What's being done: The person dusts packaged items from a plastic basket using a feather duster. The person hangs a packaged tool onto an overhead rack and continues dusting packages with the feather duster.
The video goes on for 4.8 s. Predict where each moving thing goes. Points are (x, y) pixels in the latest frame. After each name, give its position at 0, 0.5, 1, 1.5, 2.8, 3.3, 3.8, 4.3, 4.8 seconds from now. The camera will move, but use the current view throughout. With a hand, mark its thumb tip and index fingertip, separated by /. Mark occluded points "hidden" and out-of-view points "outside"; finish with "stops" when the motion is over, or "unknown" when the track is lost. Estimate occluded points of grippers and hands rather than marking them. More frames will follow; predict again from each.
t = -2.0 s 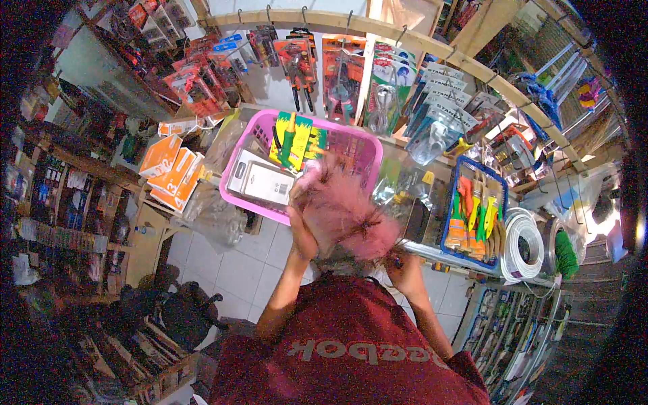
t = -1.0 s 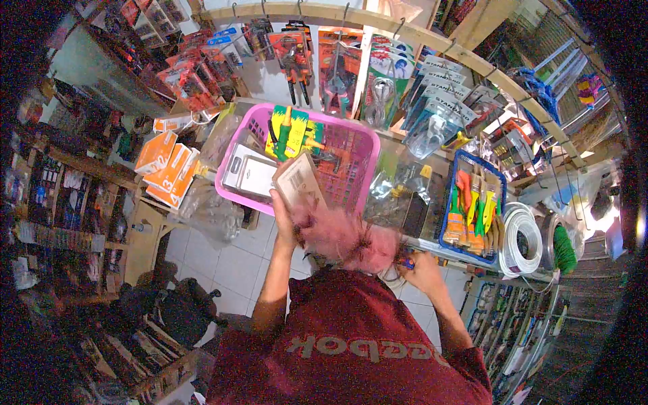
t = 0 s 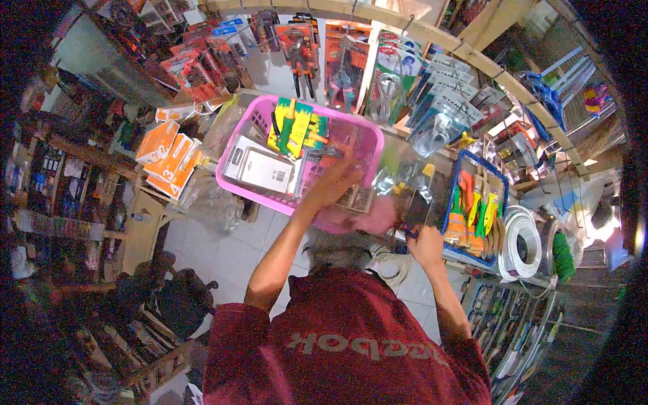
pink feather duster: (373, 216) (385, 215) (394, 218) (403, 182) (309, 244) (331, 190) (324, 198) (310, 227) (308, 221)
Makita package with red label: (340, 192) (343, 195) (355, 196) (340, 198) (316, 199) (298, 214) (299, 214) (308, 196) (311, 192)
left hand: (360, 175)/(361, 163) (378, 221)/(388, 173) (380, 226)/(403, 182) (303, 184)/(310, 156) (283, 183)/(307, 176) (274, 183)/(296, 177) (277, 183)/(299, 176) (282, 186)/(303, 180) (283, 187)/(304, 181)
right hand: (410, 240)/(418, 235) (416, 243)/(419, 238) (416, 247)/(422, 249) (419, 243)/(420, 240) (375, 259)/(377, 250) (378, 246)/(383, 235) (392, 238)/(395, 227) (385, 248)/(387, 234) (380, 246)/(382, 232)

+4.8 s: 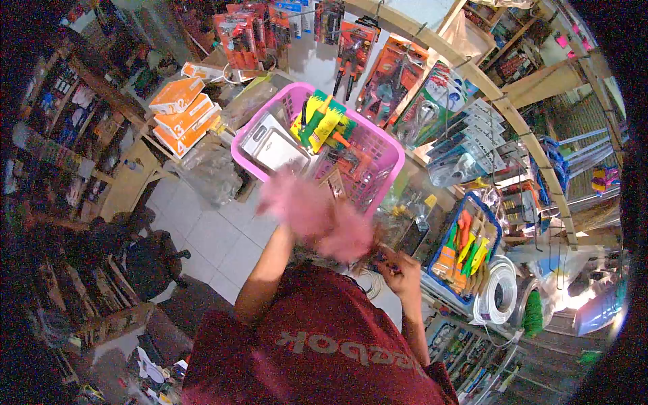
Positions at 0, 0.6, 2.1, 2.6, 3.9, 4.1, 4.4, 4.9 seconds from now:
pink feather duster: (318, 218) (314, 223) (332, 218) (337, 219) (391, 199) (398, 207) (392, 203) (377, 199)
Makita package with red label: (329, 190) (331, 194) (327, 183) (329, 184) (342, 203) (353, 210) (362, 216) (343, 215)
left hand: (302, 177)/(324, 177) (296, 185)/(317, 183) (298, 177)/(317, 170) (300, 178)/(320, 171) (320, 177)/(358, 175) (337, 185)/(369, 181) (355, 196)/(380, 189) (318, 211)/(342, 188)
right hand: (380, 260)/(386, 246) (375, 264)/(381, 249) (390, 265)/(395, 254) (395, 266)/(400, 255) (416, 262)/(414, 261) (422, 270)/(424, 266) (421, 261)/(422, 255) (409, 262)/(409, 252)

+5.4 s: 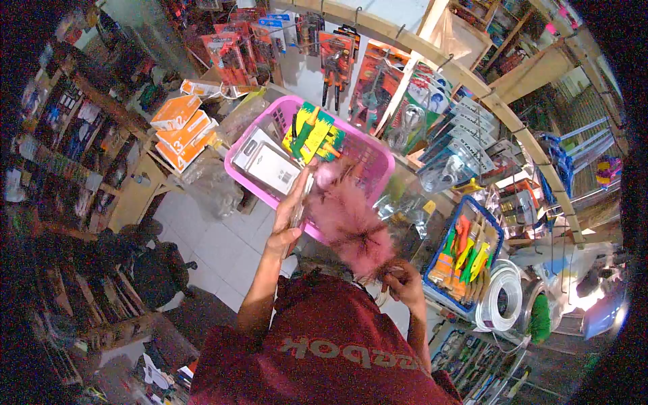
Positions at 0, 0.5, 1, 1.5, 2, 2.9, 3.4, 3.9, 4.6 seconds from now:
pink feather duster: (351, 223) (357, 211) (361, 215) (361, 211) (334, 255) (340, 251) (350, 223) (329, 227) (328, 231)
Makita package with red label: (302, 200) (296, 198) (302, 200) hidden hidden hidden hidden (251, 184) (293, 175)
left hand: (301, 233)/(307, 167) (289, 225)/(309, 176) (289, 221)/(318, 178) unknown
right hand: (386, 276)/(387, 264) (389, 277)/(395, 268) (392, 280)/(402, 270) (391, 275)/(399, 267) (395, 292)/(404, 280) (405, 289)/(409, 274) (405, 277)/(412, 266) (379, 285)/(385, 273) (381, 285)/(387, 280)

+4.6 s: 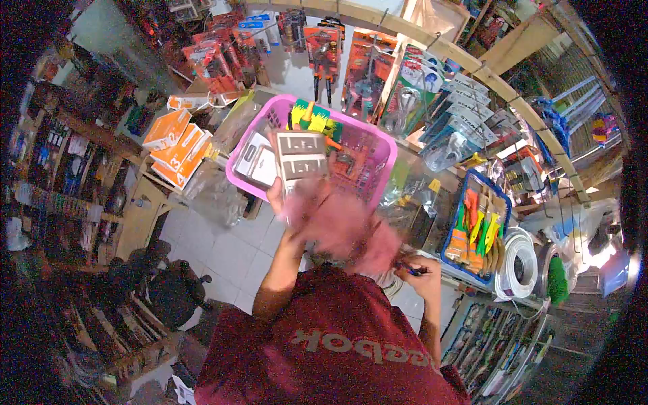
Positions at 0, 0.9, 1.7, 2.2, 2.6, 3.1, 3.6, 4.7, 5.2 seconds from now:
pink feather duster: (342, 225) (365, 204) (357, 204) (353, 206) (374, 188) (367, 198) (367, 203) (343, 253) (388, 194)
Makita package with red label: (303, 174) (342, 217) (318, 215) (308, 207) (319, 213) (309, 217) (300, 212) (354, 210) (350, 219)
left hand: (269, 177)/(287, 145) (324, 182)/(353, 172) (288, 200)/(312, 182) (279, 197)/(307, 173) (286, 200)/(319, 179) (283, 204)/(314, 177) (270, 205)/(301, 176) (312, 208)/(343, 186) (329, 223)/(345, 199)
right hand: (402, 270)/(408, 264) (425, 252)/(429, 241) (413, 250)/(419, 239) (410, 254)/(416, 240) (423, 243)/(428, 227) (422, 251)/(427, 238) (414, 257)/(421, 246) (414, 266)/(418, 252) (425, 252)/(430, 242)

